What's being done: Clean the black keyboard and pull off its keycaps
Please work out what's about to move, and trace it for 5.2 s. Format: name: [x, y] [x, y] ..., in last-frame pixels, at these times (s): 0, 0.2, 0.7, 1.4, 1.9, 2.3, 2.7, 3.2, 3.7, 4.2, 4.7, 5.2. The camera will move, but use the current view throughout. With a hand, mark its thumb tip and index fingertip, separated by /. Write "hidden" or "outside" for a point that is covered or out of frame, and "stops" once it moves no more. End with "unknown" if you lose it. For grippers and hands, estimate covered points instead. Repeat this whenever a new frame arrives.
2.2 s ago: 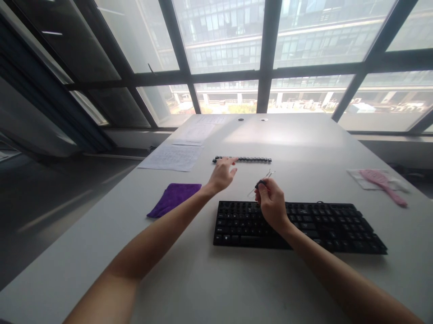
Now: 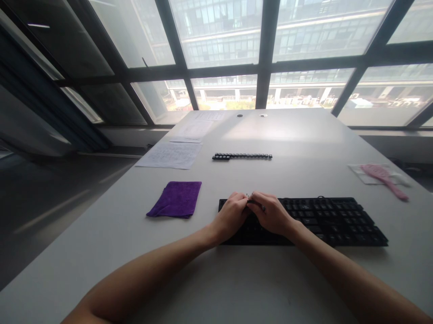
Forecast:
wire keycap puller: [249, 199] [251, 199] [257, 195] [259, 185] [263, 181] [260, 183] [259, 184] [259, 184] [262, 181] [260, 186] [255, 198] [261, 196]
black keycap: hidden hidden hidden [253, 200] [234, 162] [233, 157] stops
left hand: [254, 205]/[252, 212] [254, 205]/[253, 211] [254, 206]/[256, 206] [250, 204]/[257, 201] [234, 166]/[235, 164] [231, 161]/[233, 158] [231, 161]/[232, 158] [231, 159]/[232, 158] [230, 155]/[230, 154] [250, 202]/[258, 202] [256, 209]/[258, 210] [260, 206]/[260, 208]
right hand: [250, 203]/[258, 211] [251, 202]/[256, 210] [255, 199]/[256, 203] [256, 189]/[257, 191] [259, 183]/[261, 189] [256, 185]/[258, 191] [256, 186]/[257, 191] [256, 186]/[258, 191] [259, 183]/[260, 189] [259, 189]/[262, 196] [257, 201]/[259, 209] [261, 199]/[260, 207]

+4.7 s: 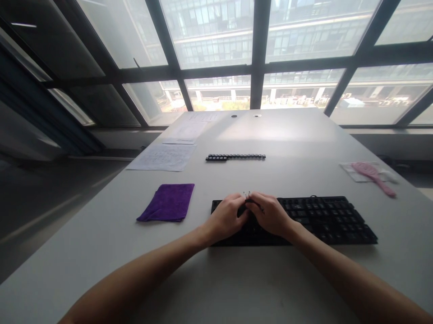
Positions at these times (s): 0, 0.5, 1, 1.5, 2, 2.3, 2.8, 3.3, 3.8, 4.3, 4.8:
wire keycap puller: [248, 199] [253, 197] [253, 195] [257, 188] [256, 188] [260, 185] [259, 185] [260, 185] [262, 183] [260, 183] [257, 190]
black keycap: hidden hidden hidden [251, 202] [252, 204] [236, 175] [231, 160] stops
left hand: [249, 211]/[251, 211] [253, 207]/[253, 209] [250, 205]/[252, 205] [251, 207]/[258, 204] [253, 209]/[256, 203] [239, 177]/[239, 174] [230, 162]/[232, 161] [229, 161]/[230, 159] [228, 158]/[229, 153] [243, 204]/[254, 200] [243, 206]/[253, 204]
right hand: [249, 203]/[252, 211] [252, 201]/[253, 208] [253, 197]/[255, 205] [255, 192]/[256, 196] [254, 191]/[255, 195] [256, 188]/[257, 192] [255, 189]/[256, 192] [256, 189]/[257, 193] [259, 186]/[260, 191] [257, 184]/[257, 190] [254, 193]/[258, 201]

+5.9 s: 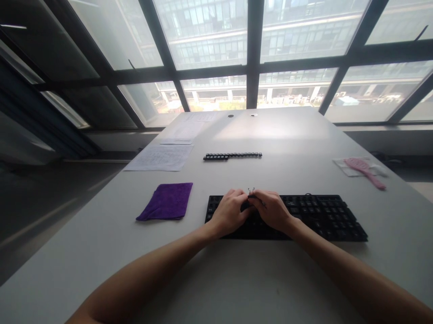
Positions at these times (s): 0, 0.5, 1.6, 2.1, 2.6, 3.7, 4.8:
wire keycap puller: [251, 195] [255, 191] [255, 187] [259, 184] [258, 187] [261, 181] [260, 195]
black keycap: hidden hidden [251, 203] [232, 158] stops
left hand: [254, 207]/[252, 204] [253, 206]/[252, 203] [253, 207]/[255, 200] [233, 161]/[233, 159] [233, 161]/[233, 157] [245, 176]/[247, 178] [258, 204]/[257, 206]
right hand: [250, 198]/[250, 204] [254, 194]/[252, 199] [253, 190]/[257, 196] [255, 188]/[257, 195] [255, 191]/[256, 199] [259, 184]/[260, 191] [259, 197]/[258, 203]

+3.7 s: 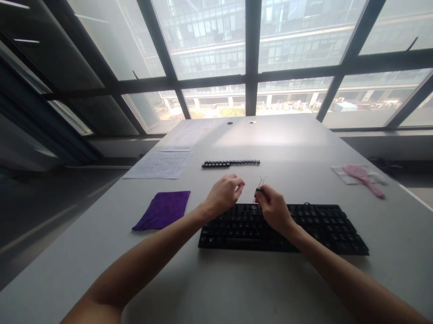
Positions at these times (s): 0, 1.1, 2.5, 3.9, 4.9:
wire keycap puller: [258, 190] [257, 205] [261, 196] [262, 194] [272, 189]
black keycap: hidden hidden [256, 212] [232, 167] [232, 166]
left hand: [242, 185]/[245, 187] [255, 214]/[255, 216] [257, 214]/[259, 210] [232, 168]/[234, 165] [241, 177]/[243, 175]
right hand: [256, 193]/[258, 200] [257, 207]/[256, 213] [260, 201]/[263, 207] [260, 198]/[261, 203] [269, 189]/[268, 196]

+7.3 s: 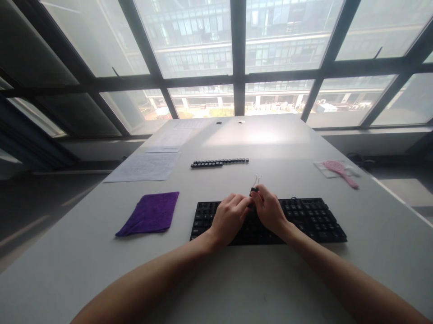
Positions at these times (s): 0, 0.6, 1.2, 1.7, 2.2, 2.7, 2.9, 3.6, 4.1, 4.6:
wire keycap puller: [254, 189] [254, 190] [255, 189] [255, 190] [264, 183] [259, 190] [256, 195] [257, 196] [258, 193] [259, 189]
black keycap: hidden [249, 203] [225, 165] stops
left hand: [249, 207]/[252, 206] [246, 202]/[250, 197] [225, 168]/[227, 166] [225, 166]/[226, 164] [236, 178]/[240, 178] [248, 203]/[254, 208] [248, 205]/[252, 211] [257, 210]/[256, 210] [256, 204]/[254, 206] [256, 207]/[257, 200]
right hand: [253, 193]/[255, 199] [252, 193]/[253, 197] [253, 193]/[253, 198] [252, 193]/[253, 199] [262, 182]/[262, 190] [257, 194]/[259, 201] [255, 198]/[258, 205] [257, 198]/[257, 205] [257, 196]/[259, 204] [257, 192]/[260, 198]

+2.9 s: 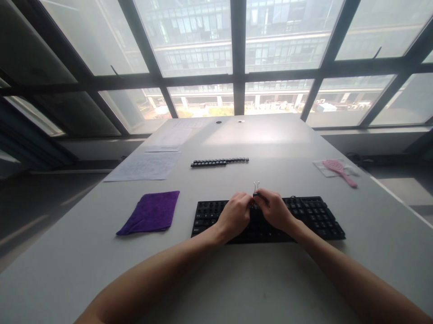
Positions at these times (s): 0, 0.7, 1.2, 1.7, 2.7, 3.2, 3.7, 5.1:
wire keycap puller: [256, 193] [257, 195] [258, 192] [259, 188] stops
black keycap: hidden hidden hidden [255, 201] [254, 192] [230, 166] [229, 163] [227, 163]
left hand: [248, 203]/[252, 210] [257, 209]/[256, 208] [255, 203]/[253, 205] [255, 206]/[257, 199] [252, 192]/[254, 188] [230, 167]/[231, 167] [229, 165]/[229, 165] [252, 201]/[256, 204]
right hand: [255, 197]/[258, 204] [257, 197]/[257, 204] [257, 195]/[259, 202] [257, 191]/[260, 197] [259, 189]/[260, 193] [259, 188]/[259, 194] [259, 189]/[259, 195] [258, 191]/[263, 198]

